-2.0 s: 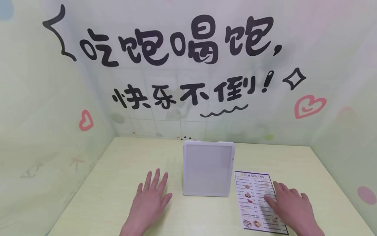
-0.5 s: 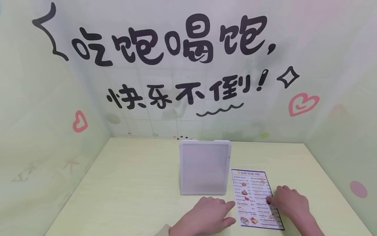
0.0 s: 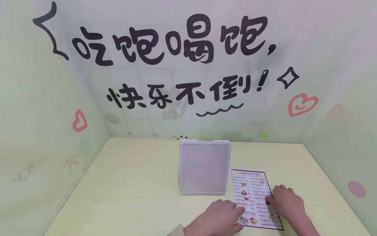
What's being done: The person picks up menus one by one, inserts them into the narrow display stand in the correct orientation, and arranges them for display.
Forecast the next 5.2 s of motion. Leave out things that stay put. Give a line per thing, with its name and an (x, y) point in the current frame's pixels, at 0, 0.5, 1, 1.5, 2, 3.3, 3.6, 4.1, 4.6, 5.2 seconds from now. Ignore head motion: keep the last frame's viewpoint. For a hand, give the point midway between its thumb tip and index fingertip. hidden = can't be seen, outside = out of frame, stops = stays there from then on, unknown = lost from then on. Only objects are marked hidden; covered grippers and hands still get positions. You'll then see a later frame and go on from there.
dim sum paper menu: (254, 197) (254, 197) (254, 197) (252, 196) (251, 195) (262, 175) (263, 178) (264, 165) (254, 152) (239, 145)
left hand: (238, 219) (238, 222) (239, 222) (240, 222) (239, 222) (242, 198) (242, 200) (227, 178) (212, 159) (200, 151)
right hand: (266, 198) (264, 197) (261, 198) (258, 192) (258, 187) (271, 173) (276, 176) (269, 173) (253, 166) (237, 155)

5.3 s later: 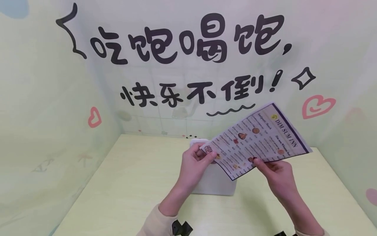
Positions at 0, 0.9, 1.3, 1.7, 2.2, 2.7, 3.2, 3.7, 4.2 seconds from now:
dim sum paper menu: (251, 144) (234, 121) (228, 109) (230, 106) (234, 107) (236, 113) (238, 118) (232, 122) (225, 128)
left hand: (211, 150) (195, 133) (192, 123) (196, 121) (201, 124) (201, 127) (199, 125) stops
right hand: (248, 153) (237, 133) (232, 123) (234, 118) (238, 121) (240, 126) (243, 126) (240, 124) (235, 125)

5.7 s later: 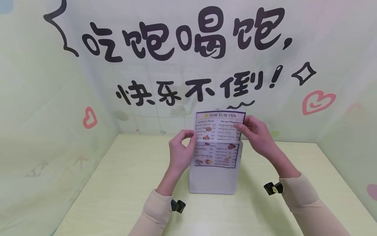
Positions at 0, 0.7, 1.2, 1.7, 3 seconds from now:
dim sum paper menu: (218, 142) (217, 149) (216, 155) (215, 159) (215, 167)
right hand: (231, 125) (229, 134) (228, 138) (229, 132) (229, 140)

